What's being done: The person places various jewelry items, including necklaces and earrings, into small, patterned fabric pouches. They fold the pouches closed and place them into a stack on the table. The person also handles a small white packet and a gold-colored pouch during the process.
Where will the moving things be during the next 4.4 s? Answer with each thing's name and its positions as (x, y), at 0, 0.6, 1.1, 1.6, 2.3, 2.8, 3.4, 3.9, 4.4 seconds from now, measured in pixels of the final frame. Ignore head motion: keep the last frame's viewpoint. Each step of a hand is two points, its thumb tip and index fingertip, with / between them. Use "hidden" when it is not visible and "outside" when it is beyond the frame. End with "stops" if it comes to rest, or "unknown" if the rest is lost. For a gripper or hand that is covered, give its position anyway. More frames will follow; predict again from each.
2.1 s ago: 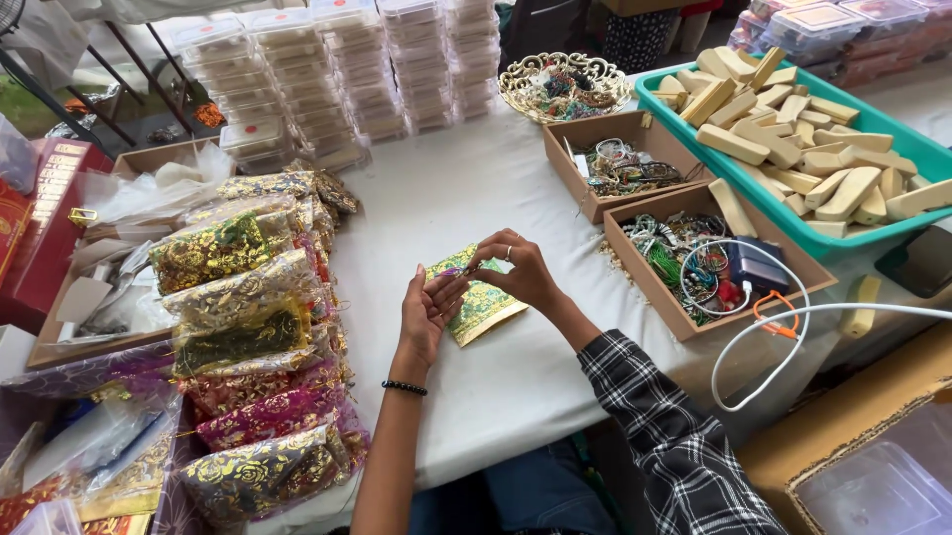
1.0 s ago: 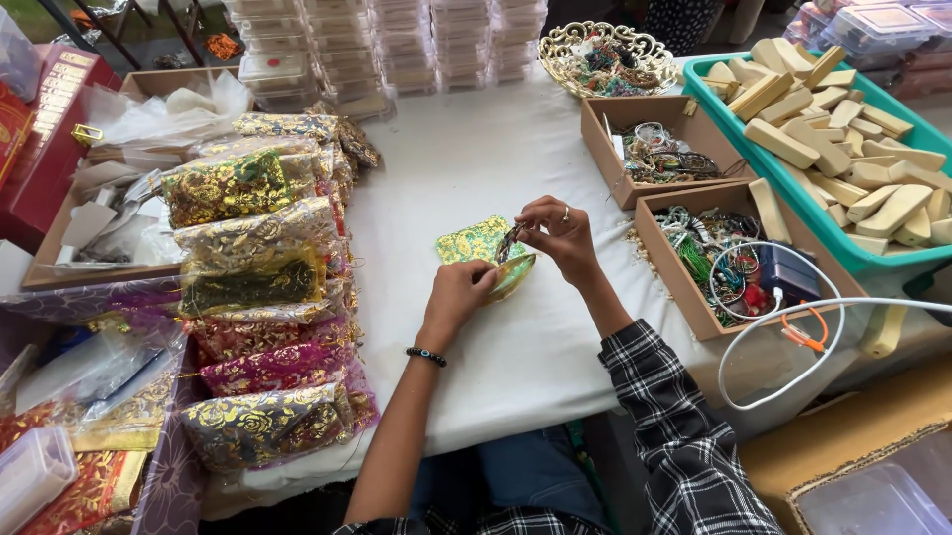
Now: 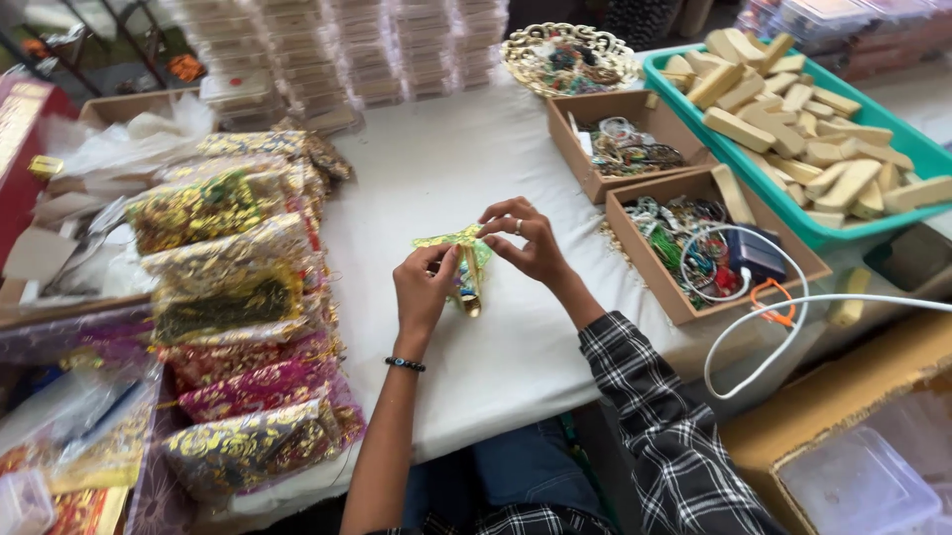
thin white bead necklace: hidden hidden hidden hidden (669, 146) (525, 219) (463, 275) hidden hidden
left hand: (456, 247)/(454, 246) (497, 295)/(495, 291) (494, 297)/(491, 293) (492, 296)/(489, 292) (487, 293)/(488, 286) (466, 267)/(463, 261) (459, 265)/(458, 258) (460, 264)/(460, 256) (486, 286)/(484, 282)
right hand: (485, 239)/(482, 234) (486, 232)/(488, 235) (503, 224)/(499, 220) (652, 217)/(637, 204) (693, 83)/(690, 83) (549, 163)/(544, 157) (466, 251)/(462, 243) (498, 291)/(474, 289) (589, 220)/(570, 210)

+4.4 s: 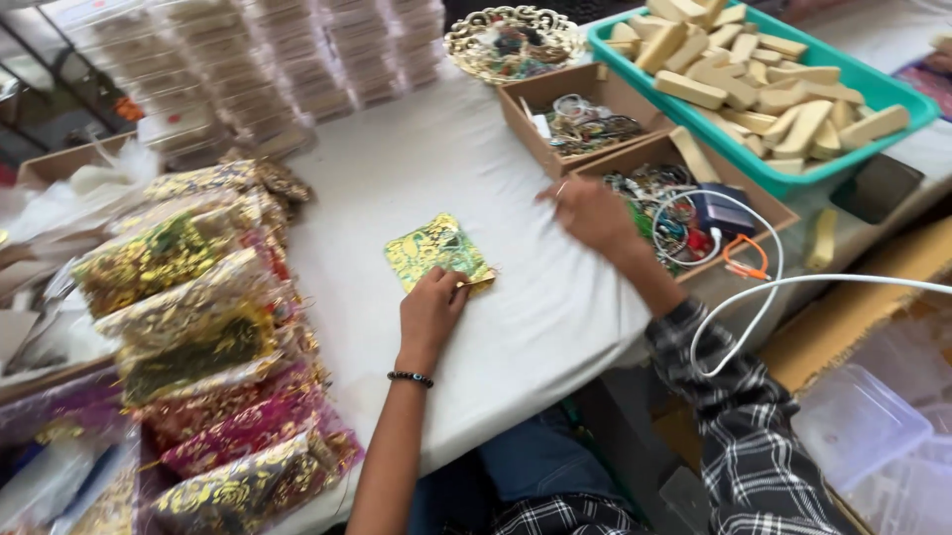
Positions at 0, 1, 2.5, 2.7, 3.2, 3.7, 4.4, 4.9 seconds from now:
green and gold patterned pouch: (436, 253) (443, 255) (425, 260) (425, 259) (431, 249) (430, 250) (434, 260) (480, 269)
left hand: (468, 289)/(465, 284) (436, 290)/(443, 283) (428, 285)/(416, 247) (410, 258)/(412, 239) (421, 278)/(429, 271) (430, 287)/(428, 275) (437, 275)/(403, 231) (484, 282)/(491, 281)
right hand: (560, 208)/(539, 201) (639, 65)/(639, 61) (452, 262)/(433, 250) (470, 268)/(435, 274) (472, 260)/(464, 252) (459, 266)/(463, 262) (456, 246)/(460, 234) (479, 227)/(502, 195)

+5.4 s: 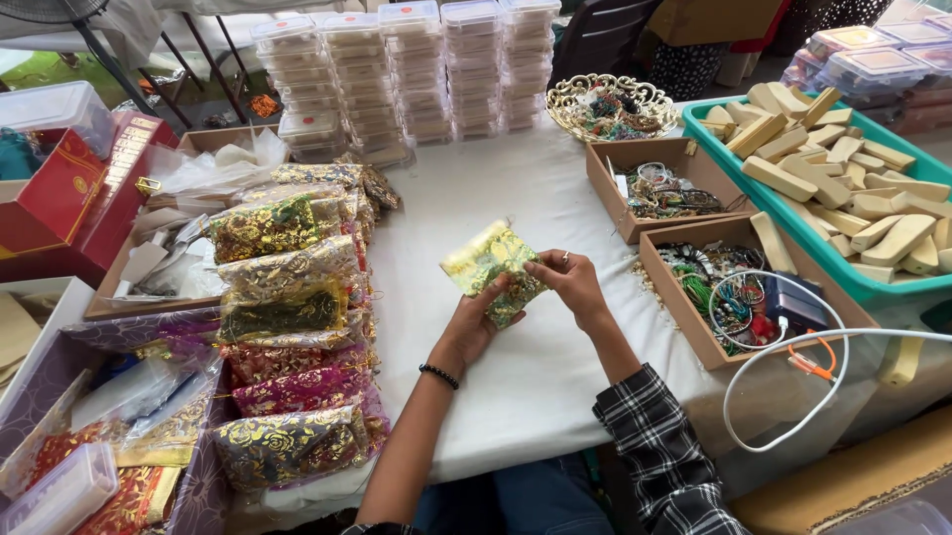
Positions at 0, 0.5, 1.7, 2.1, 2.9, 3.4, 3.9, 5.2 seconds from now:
green and gold patterned pouch: (495, 270) (495, 281) (505, 315) (506, 318) (507, 319) (513, 324) (515, 329) (526, 324)
left hand: (498, 277)/(507, 270) (509, 292)/(506, 277) (476, 285)/(480, 278) (457, 290)/(467, 286) (481, 302)/(472, 289) (482, 307)/(490, 289) (487, 322)/(495, 304) (515, 323)/(515, 303)
right hand: (528, 265)/(526, 264) (533, 265)/(528, 266) (529, 282)/(526, 274) (532, 289)/(522, 282) (521, 302)/(524, 284) (530, 308)/(526, 296) (536, 326)/(513, 319) (531, 310)/(525, 300)

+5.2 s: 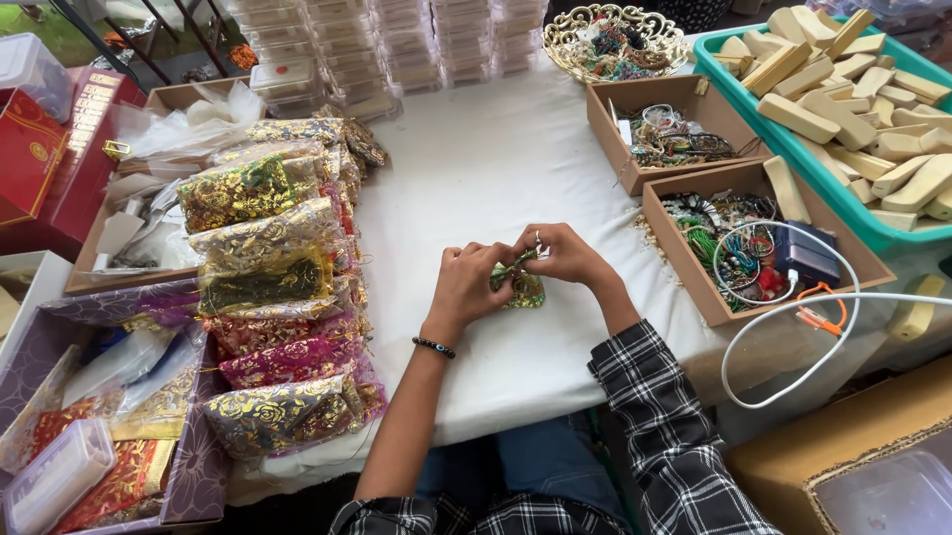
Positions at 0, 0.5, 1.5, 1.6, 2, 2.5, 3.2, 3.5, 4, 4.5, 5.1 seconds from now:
green and gold patterned pouch: (519, 282) (520, 281) (504, 290) (503, 289) (493, 289) (455, 237) (257, 101) (268, 111) (254, 113) stops
left hand: (508, 282)/(508, 261) (507, 274)/(504, 253) (514, 317)/(486, 300) (507, 319)/(486, 301) (495, 288)/(493, 283) (447, 236)/(460, 239) (488, 295)/(483, 292) (492, 309)/(486, 302) (481, 289)/(476, 286) (468, 281)/(466, 277) (495, 317)/(495, 312)
right hand: (526, 267)/(519, 257) (525, 269)/(515, 257) (528, 297)/(514, 283) (531, 307)/(517, 285) (524, 317)/(498, 274) (501, 222)/(497, 212) (295, 118)/(302, 124) (299, 129)/(320, 129) (360, 119)/(367, 119) (590, 111)/(588, 105) (611, 149)/(604, 135)

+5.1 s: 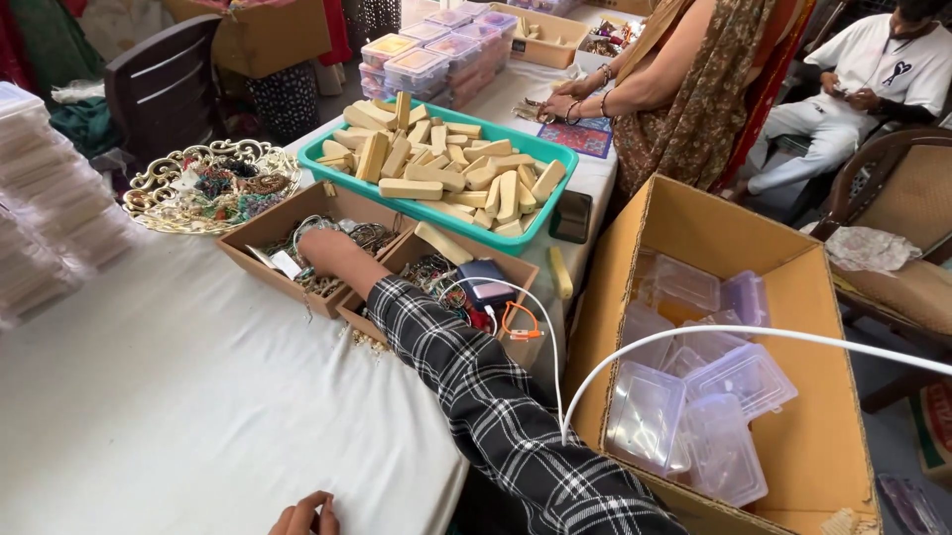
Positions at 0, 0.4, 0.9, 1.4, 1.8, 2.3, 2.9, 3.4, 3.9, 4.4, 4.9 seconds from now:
bunch of necklaces with turquoise pendant: (320, 245) (303, 235) (203, 241) (217, 534) (243, 532) (259, 532) (247, 527) stops
small dark green jewelry piece: hidden hidden (94, 137) (118, 417) hidden hidden hidden hidden hidden hidden hidden
white crystal chip necklace: hidden hidden hidden hidden hidden (335, 229) (210, 217) outside (204, 463) (254, 398) (247, 408)
left hand: (324, 501)/(321, 497) (318, 500)/(315, 498) (206, 534)/(232, 498) outside/(142, 521) outside/(150, 523) outside/(147, 501) (185, 524)/outside outside/(112, 487) (125, 402)/(144, 390) unknown
right hand: (321, 263)/(307, 254) (293, 214)/(280, 200) (147, 147)/(105, 121) (119, 380)/(80, 388) (280, 221)/(282, 214) (325, 218)/(321, 212) (163, 163)/(148, 134) outside (185, 444)/(134, 482) (244, 366)/(206, 368) (228, 385)/(194, 397)

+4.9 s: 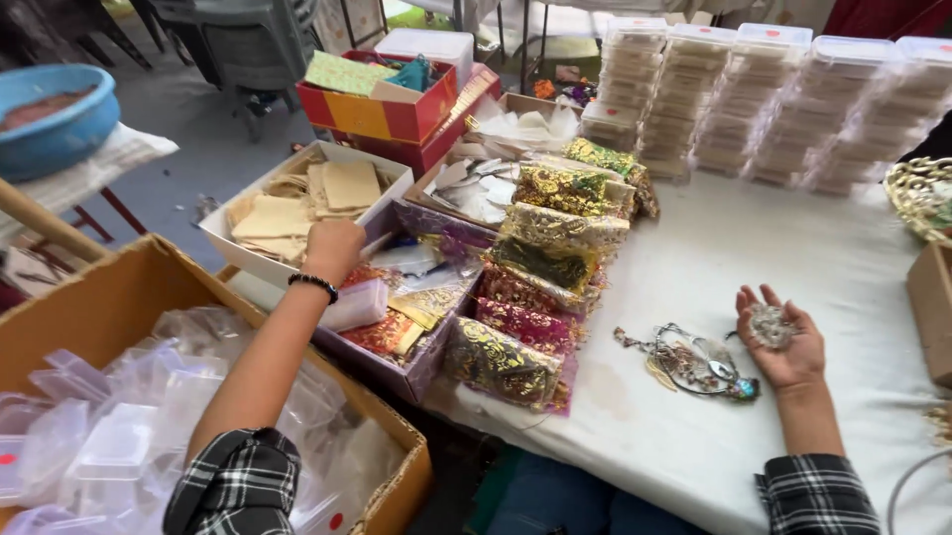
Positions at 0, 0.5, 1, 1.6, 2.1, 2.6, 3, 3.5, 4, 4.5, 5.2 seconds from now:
white crystal chip necklace: (771, 325) (749, 321) (758, 324) (765, 326) (769, 329) (763, 329) (760, 334) (759, 336) (788, 340) (817, 345) (815, 361)
white and gold patterned pouch: hidden hidden hidden (369, 245) (367, 250) (372, 229) (435, 181) (768, 249) (794, 309) (741, 279) (734, 286)
left hand: (365, 256)/(356, 248) (429, 240)/(423, 232) (420, 217)/(419, 216) (344, 246)/(347, 226) (340, 248)/(347, 252) (339, 210)/(340, 205) (422, 155)/(419, 150) (850, 287)/(867, 282) (792, 263)/(794, 265) (754, 340)/(732, 310) (720, 324)/(719, 317)
right hand: (787, 303)/(762, 286) (772, 297)/(746, 283) (779, 299)/(755, 285) (784, 302)/(761, 286) (789, 308)/(768, 292) (785, 304)/(761, 288) (782, 309)/(757, 293) (780, 312)/(756, 292) (830, 330)/(812, 304) (860, 342)/(850, 310) (835, 360)/(821, 327)

